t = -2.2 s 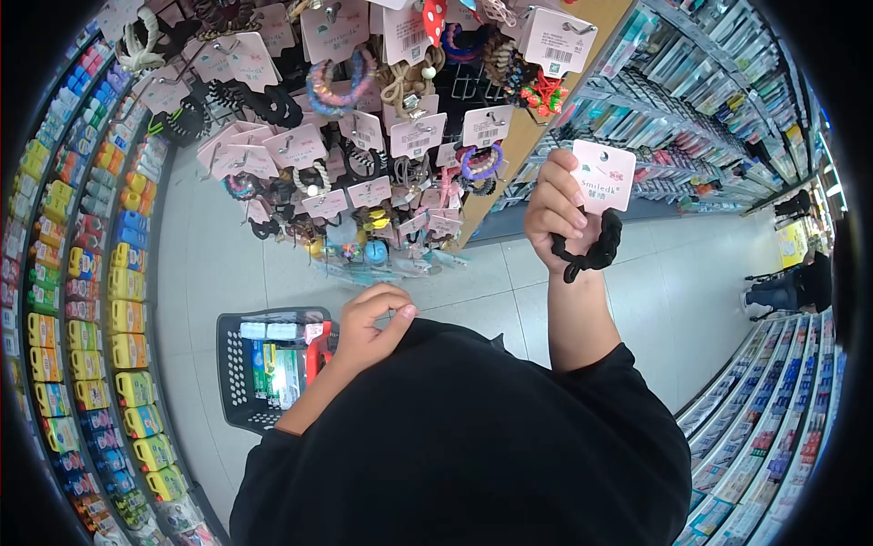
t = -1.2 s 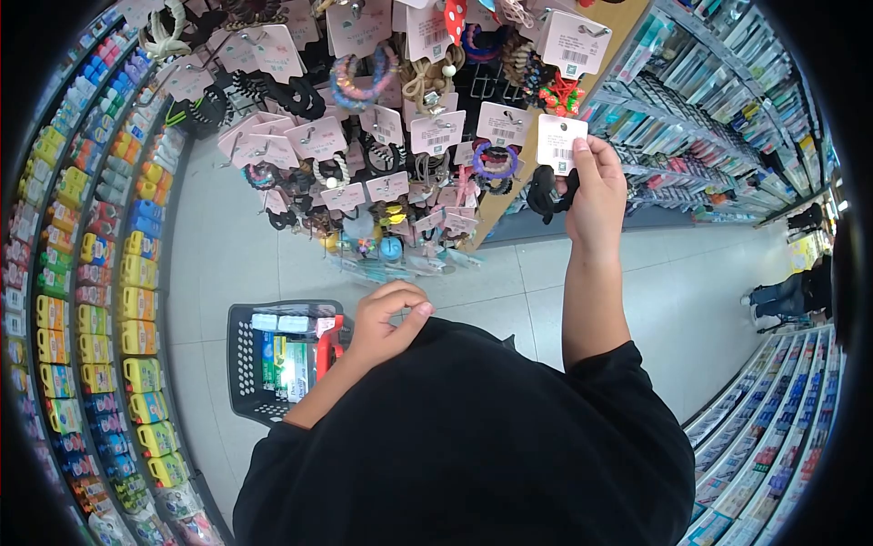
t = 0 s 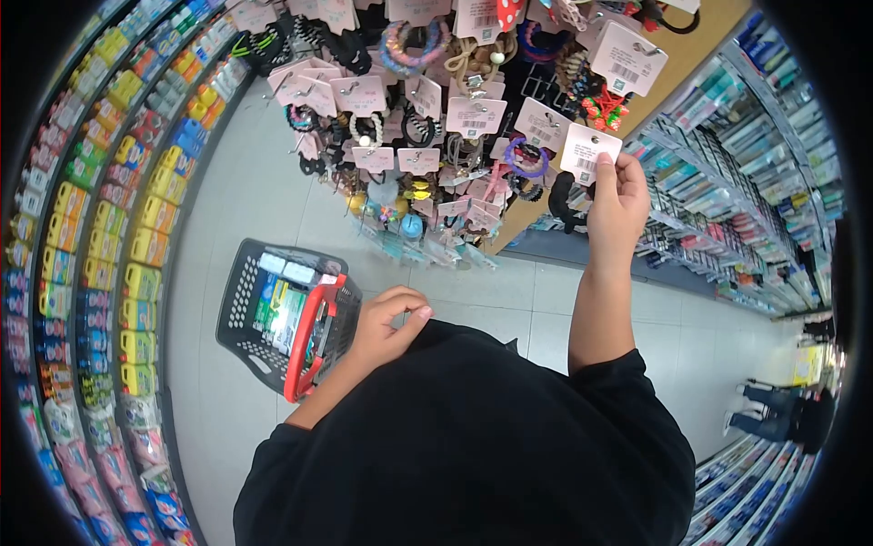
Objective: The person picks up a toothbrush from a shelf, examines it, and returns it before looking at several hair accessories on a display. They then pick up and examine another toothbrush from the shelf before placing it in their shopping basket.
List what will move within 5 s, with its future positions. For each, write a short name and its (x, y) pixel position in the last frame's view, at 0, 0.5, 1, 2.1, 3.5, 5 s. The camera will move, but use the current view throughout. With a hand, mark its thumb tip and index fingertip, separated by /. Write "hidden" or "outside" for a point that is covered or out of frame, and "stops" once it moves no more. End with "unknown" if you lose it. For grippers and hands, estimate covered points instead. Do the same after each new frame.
black hair tie on pink card: (580, 177) (562, 145) hidden hidden hidden hidden
gray shopping basket with red handle: (286, 317) (286, 317) (253, 334) (278, 396) (331, 445) (607, 350)
left hand: (427, 311)/(424, 311) (377, 344)/(370, 338) (308, 362)/(295, 342) (313, 470)/(307, 453) (254, 446)/(257, 443) (564, 364)/(568, 358)
right hand: (604, 154)/(599, 155) (589, 130)/(590, 123) (341, 331)/(329, 309) (320, 453)/(321, 445) (248, 468)/(266, 470) (560, 392)/(572, 394)

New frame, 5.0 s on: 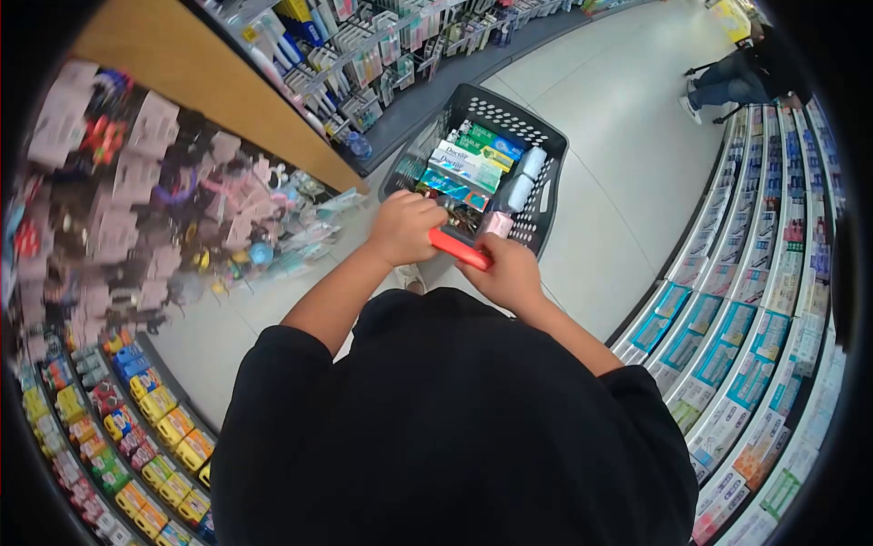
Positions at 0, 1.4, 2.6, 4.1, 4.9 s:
gray shopping basket with red handle: (480, 172) (613, 31) (606, 8) outside outside
left hand: (441, 235)/(434, 228) (572, 33)/(571, 28) (595, 21)/(593, 17) (618, 1)/outside outside
right hand: (461, 264)/(481, 251) (588, 51)/(596, 59) (612, 27)/(615, 32) (638, 10)/(640, 13) outside

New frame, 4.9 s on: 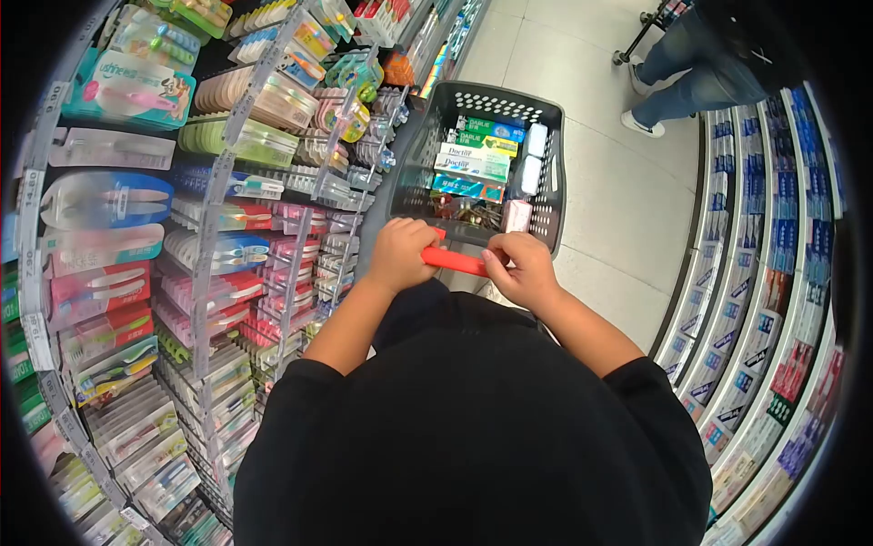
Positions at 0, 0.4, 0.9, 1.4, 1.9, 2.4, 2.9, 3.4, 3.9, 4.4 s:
gray shopping basket with red handle: (484, 167) (466, 98) (467, 42) (477, 11) (480, 24) outside outside (459, 14) stops
blue and red Doraemon toothbrush pack: hidden hidden hidden hidden (473, 101) (463, 39) outside outside outside outside
left hand: (443, 250)/(431, 247) (458, 180)/(451, 170) (476, 109)/(472, 93) (483, 69)/(478, 58) (482, 63)/(478, 51) (486, 54)/(477, 40) outside outside outside outside
right hand: (488, 254)/(494, 252) (509, 162)/(514, 161) (528, 81)/(532, 82) (499, 67)/(505, 73) (489, 98)/(486, 100) (481, 20)/(475, 19) outside (473, 48)/(475, 43) (455, 40)/(467, 46) (456, 39)/(466, 47)

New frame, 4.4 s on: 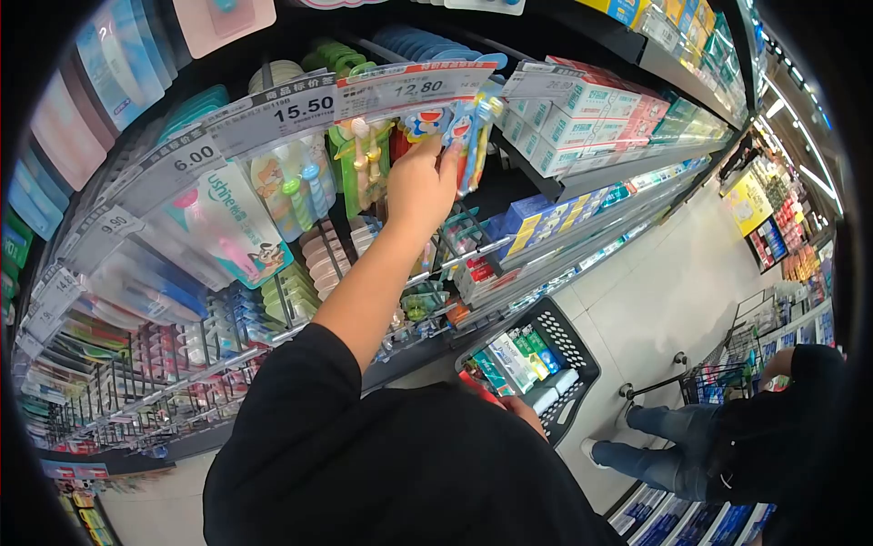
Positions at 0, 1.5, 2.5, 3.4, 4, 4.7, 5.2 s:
gray shopping basket with red handle: (529, 371) (565, 358) (557, 349) (540, 375) (540, 375) (530, 374) (530, 374)
blue and red Doraemon toothbrush pack: (464, 143) (438, 142) (438, 142) (438, 142) (438, 142) hidden hidden
blue and red Doraemon toothbrush pack: hidden hidden hidden (553, 374) (504, 333) (458, 160) (460, 153)
left hand: (457, 150)/(445, 152) (508, 409)/(505, 409) (507, 411)/(498, 409) (514, 399)/(520, 369) (483, 325)/(485, 311) (433, 144)/(432, 135) (438, 142)/(430, 135)
right hand: (496, 403)/(499, 404) (516, 400)/(519, 403) (492, 398)/(491, 394) (609, 362)/(599, 364) (546, 334)/(563, 290) (469, 392)/(490, 380) (469, 389)/(490, 380)

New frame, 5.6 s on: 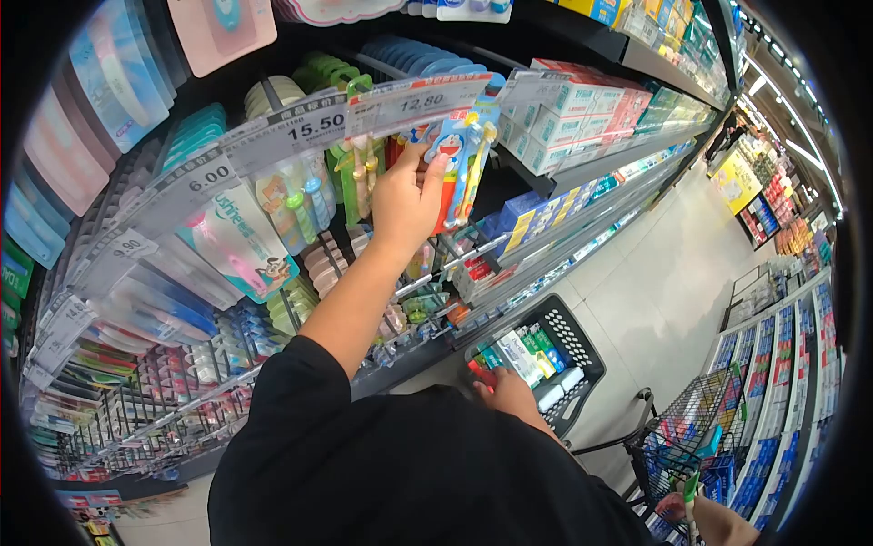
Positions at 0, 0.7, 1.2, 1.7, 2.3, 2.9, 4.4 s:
gray shopping basket with red handle: (535, 367) (539, 359) (550, 352) (537, 337) (527, 334) (540, 338) (443, 429)
blue and red Doraemon toothbrush pack: (458, 157) (412, 172) stops
yellow and red toothbrush twin pack: hidden hidden hidden hidden hidden (505, 353) (386, 460)
green and brown toothbrush pack with hook: hidden hidden hidden hidden hidden (505, 367) (401, 437)
left hand: (443, 159)/(434, 147) (524, 401)/(521, 396) (530, 389)/(524, 390) (532, 369)/(533, 364) (533, 363)/(536, 359) (529, 364)/(534, 358) (388, 439)/(385, 430)
right hand: (477, 384)/(496, 370) (514, 423)/(524, 412) (528, 408)/(522, 402) (504, 374)/(509, 377) (491, 363)/(491, 361) (518, 359)/(520, 359) (406, 452)/(410, 449)

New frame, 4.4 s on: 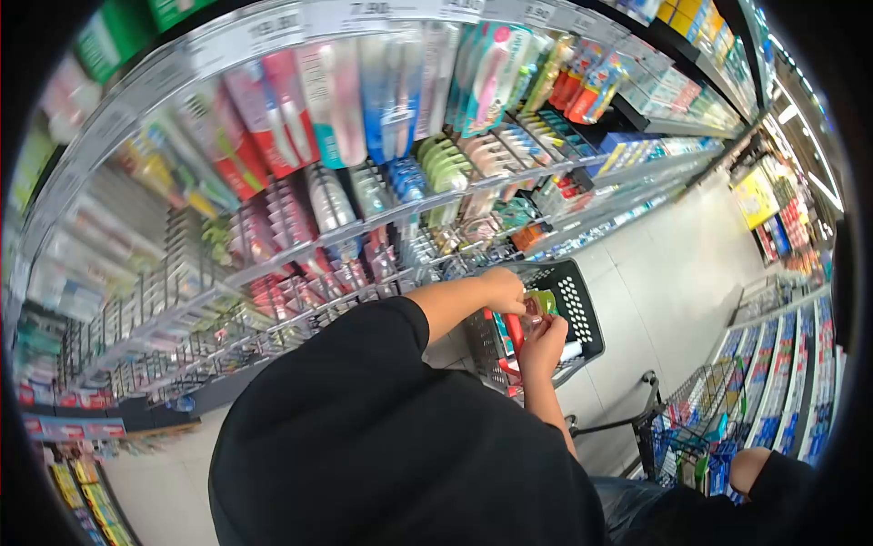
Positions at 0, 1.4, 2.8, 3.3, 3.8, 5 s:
gray shopping basket with red handle: (543, 325) (408, 373) stops
yellow and red toothbrush twin pack: (533, 322) (157, 448) (87, 296) (90, 275) (82, 258) (82, 258)
green and brown toothbrush pack with hook: (540, 304) (248, 421) (167, 363) (165, 364) (175, 365) (265, 310)
left hand: (519, 313)/(509, 308) (176, 413)/(156, 353) (159, 373)/(176, 354) (158, 375)/(175, 356) (166, 373)/(185, 360) (207, 397)/(211, 380)
right hand: (544, 320)/(547, 318) (290, 468)/(286, 454) (146, 242)/(151, 209) (152, 222)/(155, 189) (164, 245)/(179, 221) (261, 300)/(265, 297)

